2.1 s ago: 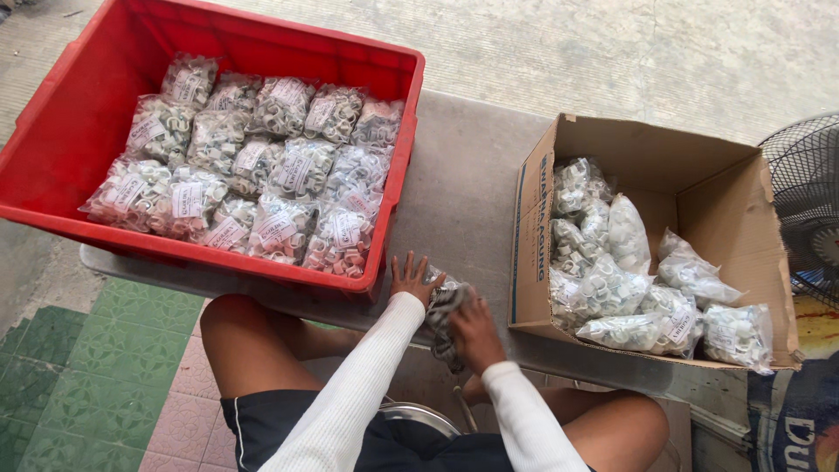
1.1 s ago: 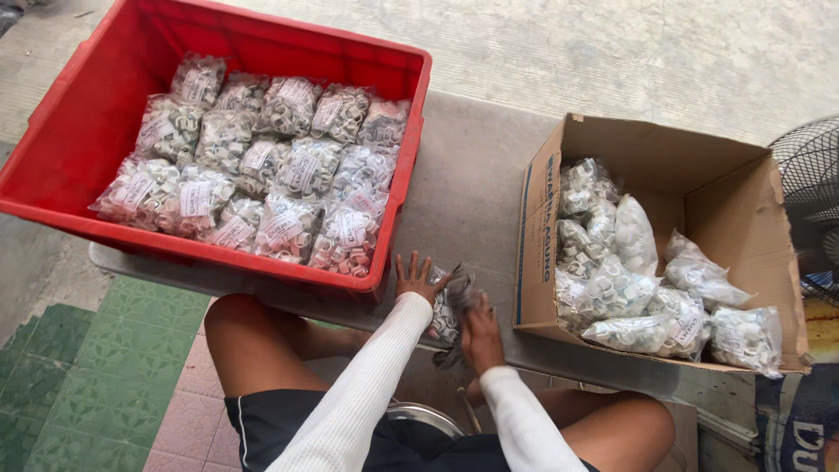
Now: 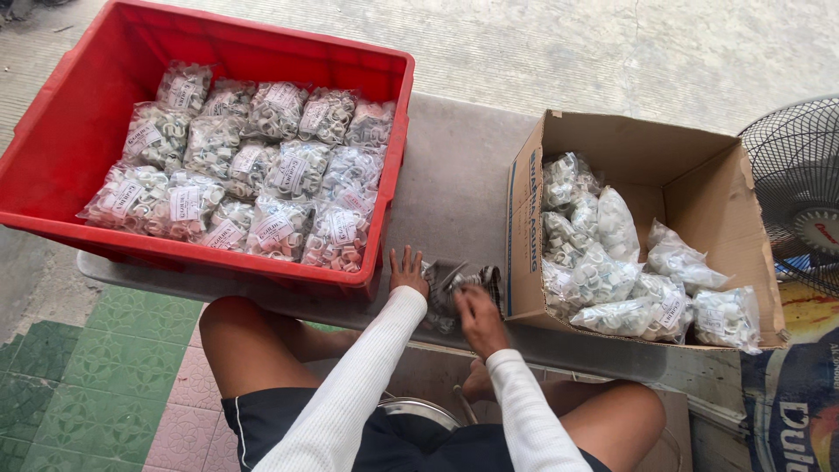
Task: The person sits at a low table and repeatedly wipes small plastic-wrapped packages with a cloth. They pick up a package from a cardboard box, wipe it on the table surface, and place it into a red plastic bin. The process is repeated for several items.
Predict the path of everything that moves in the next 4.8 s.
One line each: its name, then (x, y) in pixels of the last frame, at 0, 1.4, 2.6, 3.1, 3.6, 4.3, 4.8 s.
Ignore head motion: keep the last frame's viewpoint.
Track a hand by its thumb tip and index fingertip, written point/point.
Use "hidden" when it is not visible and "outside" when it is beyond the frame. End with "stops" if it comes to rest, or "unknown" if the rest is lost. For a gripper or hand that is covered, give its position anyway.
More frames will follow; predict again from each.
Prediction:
small clear bag of white plastic clips: (439, 304) (443, 296) (441, 293) (437, 297) (437, 287) stops
dark striped wiping cloth: (459, 288) (458, 277) (457, 266) (458, 272) (467, 267) (451, 306) (457, 311)
left hand: (423, 278)/(425, 263) (431, 267)/(422, 262) (433, 310)/(437, 261) (423, 280)/(425, 275) (427, 273)/(438, 263) stops
right hand: (456, 296)/(455, 306) (441, 279)/(468, 269) (469, 288)/(465, 257) (469, 286)/(466, 258) (453, 277)/(468, 259) (436, 323)/(444, 297) (448, 326)/(438, 297)

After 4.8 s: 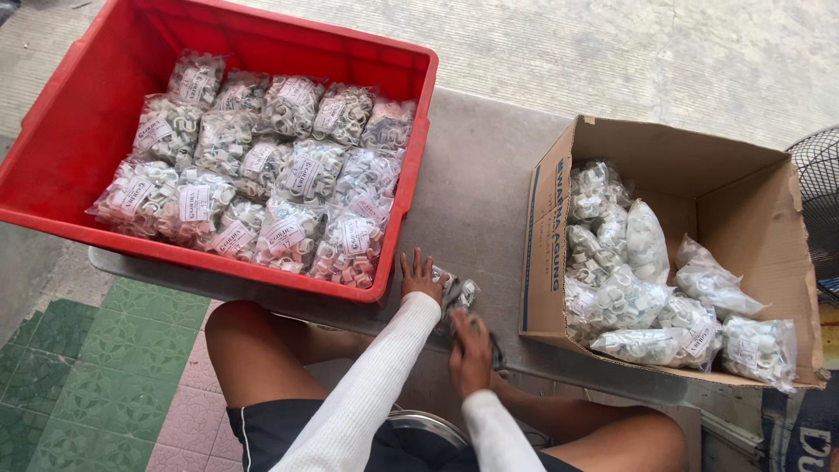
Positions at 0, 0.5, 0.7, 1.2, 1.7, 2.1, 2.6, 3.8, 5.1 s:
dark striped wiping cloth: (472, 328) (473, 311) (468, 321) (459, 314) (472, 326) (468, 290) (472, 300) (465, 292) (461, 311)
left hand: (441, 284)/(445, 271) (434, 280)/(433, 269) (438, 276)/(441, 267) (443, 272)/(426, 253) (444, 274)/(440, 267) (445, 274)/(436, 265) (442, 283)/(432, 270) (442, 285)/(449, 271) (435, 286)/(440, 277)
right hand: (461, 342)/(452, 312) (458, 314)/(458, 290) (460, 332)/(454, 305) (459, 337)/(456, 308) (456, 332)/(466, 316) (456, 311)/(462, 295) (457, 307)/(447, 289) (454, 309)/(466, 287) (465, 348)/(449, 313)

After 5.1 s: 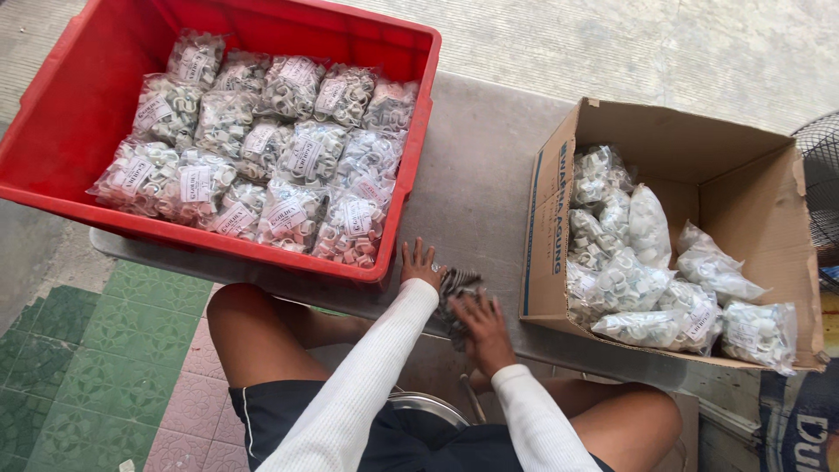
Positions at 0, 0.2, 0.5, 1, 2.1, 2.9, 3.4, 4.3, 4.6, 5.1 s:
dark striped wiping cloth: (461, 296) (460, 288) (458, 280) (464, 286) (467, 276) (472, 270) (484, 360) (468, 291) (476, 296) (470, 292)
right hand: (465, 333)/(450, 297) (466, 309)/(471, 282) (465, 321)/(455, 294) (465, 322)/(448, 297) (468, 297)/(471, 285) (482, 300)/(481, 275) (478, 343)/(470, 328) (451, 297)/(453, 272) (472, 308)/(461, 281) (470, 303)/(461, 275)

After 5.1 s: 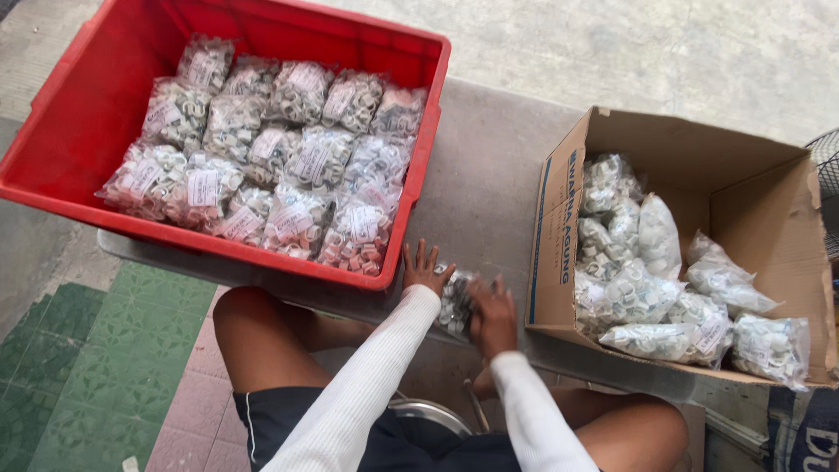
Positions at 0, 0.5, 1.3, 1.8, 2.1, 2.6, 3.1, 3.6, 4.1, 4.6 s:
dark striped wiping cloth: (476, 302) (475, 296) (463, 326) (468, 322) (464, 291) (469, 307) (466, 309) (463, 326) (466, 324) (470, 321)
left hand: (438, 283)/(454, 267) (437, 286)/(453, 268) (439, 283)/(453, 269) (438, 283)/(452, 268) (437, 283)/(451, 268) (435, 284)/(450, 268) (437, 281)/(451, 268) (441, 291)/(452, 267) (440, 286)/(453, 266) (451, 299)/(454, 265)
right hand: (475, 313)/(466, 284) (479, 309)/(474, 280) (457, 347)/(443, 319) (459, 337)/(447, 309) (465, 303)/(461, 278) (456, 322)/(442, 301) (460, 326)/(455, 291) (454, 343)/(435, 314) (462, 345)/(445, 309) (467, 340)/(447, 309)

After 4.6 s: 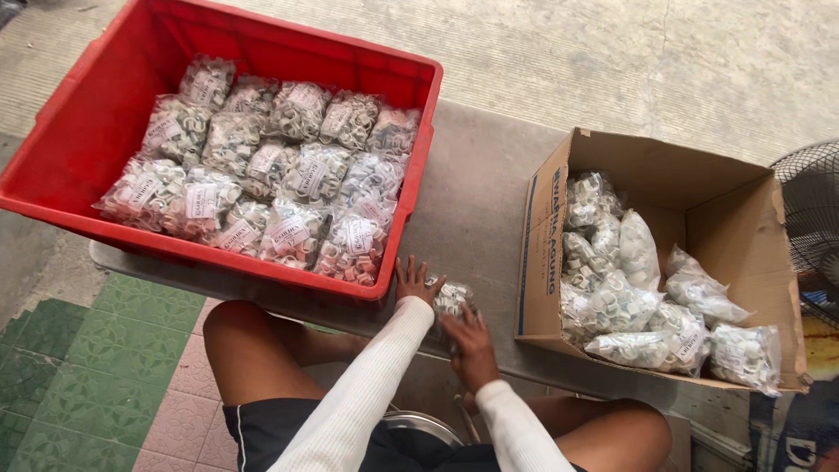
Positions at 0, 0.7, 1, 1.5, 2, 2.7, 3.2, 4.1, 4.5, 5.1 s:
small clear bag of white plastic clips: (451, 303) (455, 318) (446, 316) (447, 313) (451, 318) (449, 319) (448, 311) (448, 316) stops
dark striped wiping cloth: (463, 330) (483, 344) (470, 342) (463, 336) (477, 322) (475, 319) (463, 336) (467, 321) (474, 374) (481, 334)
left hand: (443, 310)/(446, 276) (444, 337)/(452, 300) (439, 301)/(449, 289) (435, 303)/(448, 291) (439, 302)/(450, 288) (438, 302)/(446, 292) (435, 303)/(448, 288) (435, 302)/(446, 287) (445, 288)/(441, 279) (433, 306)/(445, 287)
right hand: (459, 349)/(440, 319) (490, 340)/(497, 320) (455, 348)/(453, 327) (459, 356)/(437, 327) (482, 319)/(485, 298) (479, 320)/(483, 299) (461, 355)/(444, 322) (473, 324)/(471, 304) (471, 405)/(461, 350) (495, 331)/(482, 311)

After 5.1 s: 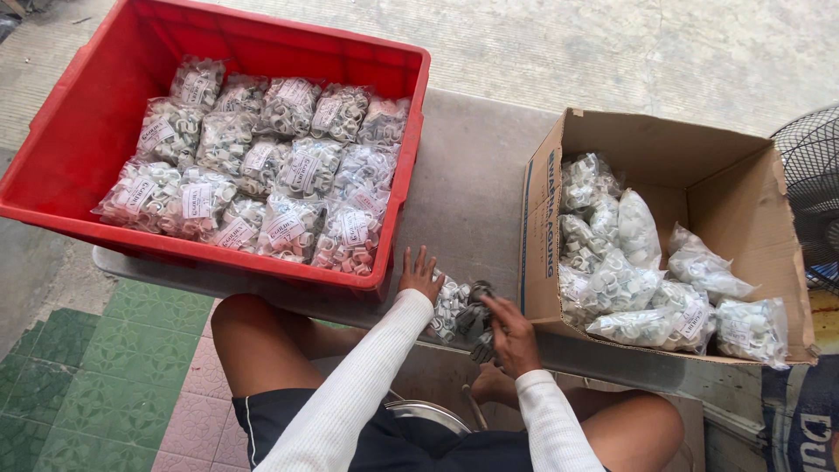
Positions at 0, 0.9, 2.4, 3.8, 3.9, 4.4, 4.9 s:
dark striped wiping cloth: (480, 320) (459, 308) (454, 326) (463, 310) (451, 333) (462, 319) (473, 312)
left hand: (431, 294)/(444, 275) (432, 301)/(447, 276) (430, 298)/(443, 276) (431, 332)/(443, 274) (432, 296)/(444, 277) (430, 296)/(443, 276) (435, 305)/(453, 276)
right hand: (494, 316)/(480, 296) (452, 318)/(440, 295) (429, 347)/(421, 332) (455, 314)/(458, 287) (436, 354)/(425, 333) (457, 315)/(452, 292) (470, 299)/(475, 281)

